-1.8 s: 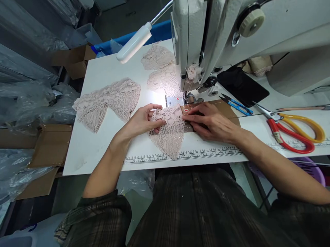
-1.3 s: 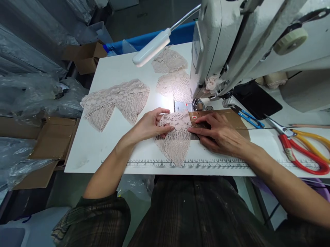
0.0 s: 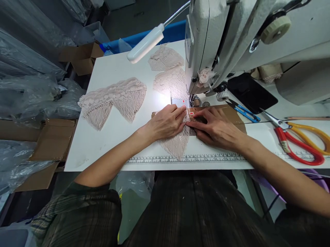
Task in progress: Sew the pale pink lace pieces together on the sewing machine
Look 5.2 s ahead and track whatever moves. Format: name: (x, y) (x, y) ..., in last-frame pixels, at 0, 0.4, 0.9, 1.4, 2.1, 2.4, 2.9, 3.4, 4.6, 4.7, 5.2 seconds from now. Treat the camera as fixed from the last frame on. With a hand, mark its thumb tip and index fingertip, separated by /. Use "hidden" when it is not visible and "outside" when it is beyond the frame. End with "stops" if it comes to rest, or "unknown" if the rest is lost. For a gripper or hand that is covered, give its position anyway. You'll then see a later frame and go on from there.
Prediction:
pale pink lace piece: (175, 139) (178, 133) (179, 132) (181, 133) (184, 125) (184, 122) (178, 116) (177, 107) stops
left hand: (185, 123)/(187, 116) (187, 119)/(189, 110) (186, 120)/(190, 110) (188, 118)/(188, 113) (188, 123)/(189, 112) (189, 120)/(189, 106) (183, 100)/(185, 96) (185, 134)/(184, 130) (187, 127)/(188, 127) (187, 127)/(188, 127) (186, 131)/(186, 132)
right hand: (196, 130)/(186, 125) (198, 124)/(189, 118) (198, 124)/(190, 119) (198, 124)/(191, 117) (197, 120)/(190, 111) (197, 122)/(191, 115) (197, 120)/(190, 112) (205, 112)/(195, 108) (197, 129)/(189, 131) (198, 129)/(189, 130) (201, 119)/(189, 115)

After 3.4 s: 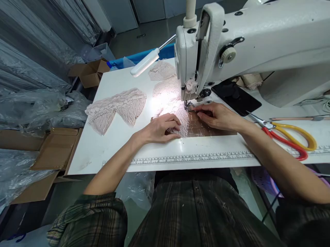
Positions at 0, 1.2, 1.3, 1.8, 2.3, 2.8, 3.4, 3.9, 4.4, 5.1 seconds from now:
left hand: (181, 136)/(180, 133) (182, 129)/(184, 129) (183, 129)/(184, 130) (182, 133)/(182, 134) (183, 133)/(183, 134) (181, 131)/(182, 135) (182, 126)/(184, 128) (182, 125)/(183, 128) (182, 123)/(183, 125) (183, 127)/(184, 129)
right hand: (198, 116)/(190, 112) (192, 131)/(185, 133) (193, 131)/(185, 133) (196, 122)/(185, 119) (196, 123)/(186, 122) (194, 125)/(186, 122) (193, 120)/(186, 115) (200, 117)/(194, 115) (199, 117)/(192, 115) (195, 122)/(186, 120)

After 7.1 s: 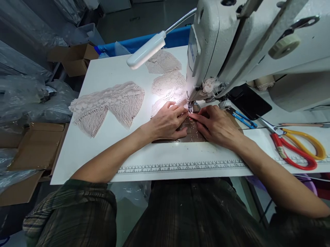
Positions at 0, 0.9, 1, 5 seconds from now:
pale pink lace piece: (171, 97) (172, 95) (172, 95) (160, 105)
pale pink lace piece: (169, 82) (169, 82) (169, 82) (149, 83)
left hand: (187, 128)/(186, 118) (186, 127)/(188, 112) (186, 126)/(188, 112) (135, 105)/(139, 108)
right hand: (195, 124)/(189, 116) (207, 102)/(204, 113) (205, 106)/(203, 114) unknown

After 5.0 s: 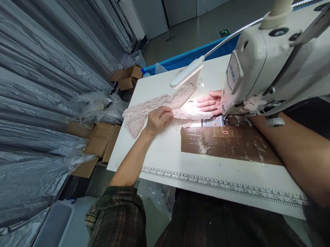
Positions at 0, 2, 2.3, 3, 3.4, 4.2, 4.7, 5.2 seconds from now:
pale pink lace piece: (192, 115) (198, 121) (197, 122) (198, 121) (185, 107) (191, 108) (188, 109) (187, 108)
pale pink lace piece: (183, 95) (192, 91) (188, 99) (189, 93) (172, 101) stops
left hand: (169, 113)/(172, 117) (193, 93)/(190, 94) (181, 86)/(181, 89) (171, 80)/(172, 82) (160, 102)/(160, 102) (157, 106)/(163, 101) (159, 107)/(164, 101) (168, 107)/(163, 101)

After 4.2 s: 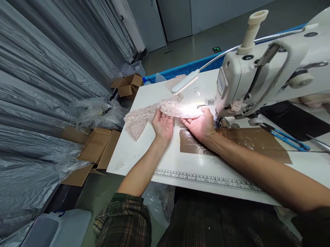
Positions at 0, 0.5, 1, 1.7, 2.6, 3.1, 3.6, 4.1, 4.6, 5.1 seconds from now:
pale pink lace piece: (189, 112) (186, 113) (185, 112) (188, 110) (189, 116) (189, 116) (187, 118) (199, 118) (203, 107) (197, 102)
pale pink lace piece: (173, 108) (172, 107) (172, 107) (179, 104) (178, 104) (179, 103) (177, 105) (188, 110) (192, 98) (191, 96)
left hand: (158, 110)/(164, 106) (161, 111)/(165, 106) (169, 111)/(164, 106) (179, 114)/(175, 121) (181, 115)/(175, 118) (181, 115)/(175, 118) (181, 115)/(175, 118) (192, 102)/(187, 103) (206, 101)/(202, 103) (180, 112)/(185, 109)
right hand: (200, 107)/(192, 106) (194, 112)/(191, 107) (192, 117)/(192, 108) (194, 114)/(196, 108) (200, 107)/(198, 105) (203, 103)/(197, 104) unknown

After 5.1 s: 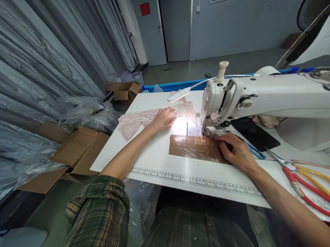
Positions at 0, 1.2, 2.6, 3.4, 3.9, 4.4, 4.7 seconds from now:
pale pink lace piece: (140, 120) (141, 121) (139, 160) (212, 164) (205, 147) (203, 146) (193, 151)
left hand: (172, 120)/(177, 117) (155, 124)/(152, 128) (130, 133)/(131, 143) (190, 147)/(186, 152) (185, 133)/(186, 132) (195, 142)/(194, 142) (193, 148)/(189, 139)
right hand: (221, 143)/(214, 142) (219, 149)/(214, 144) (150, 172)/(149, 149) (221, 163)/(223, 170) (219, 139)/(224, 142) unknown

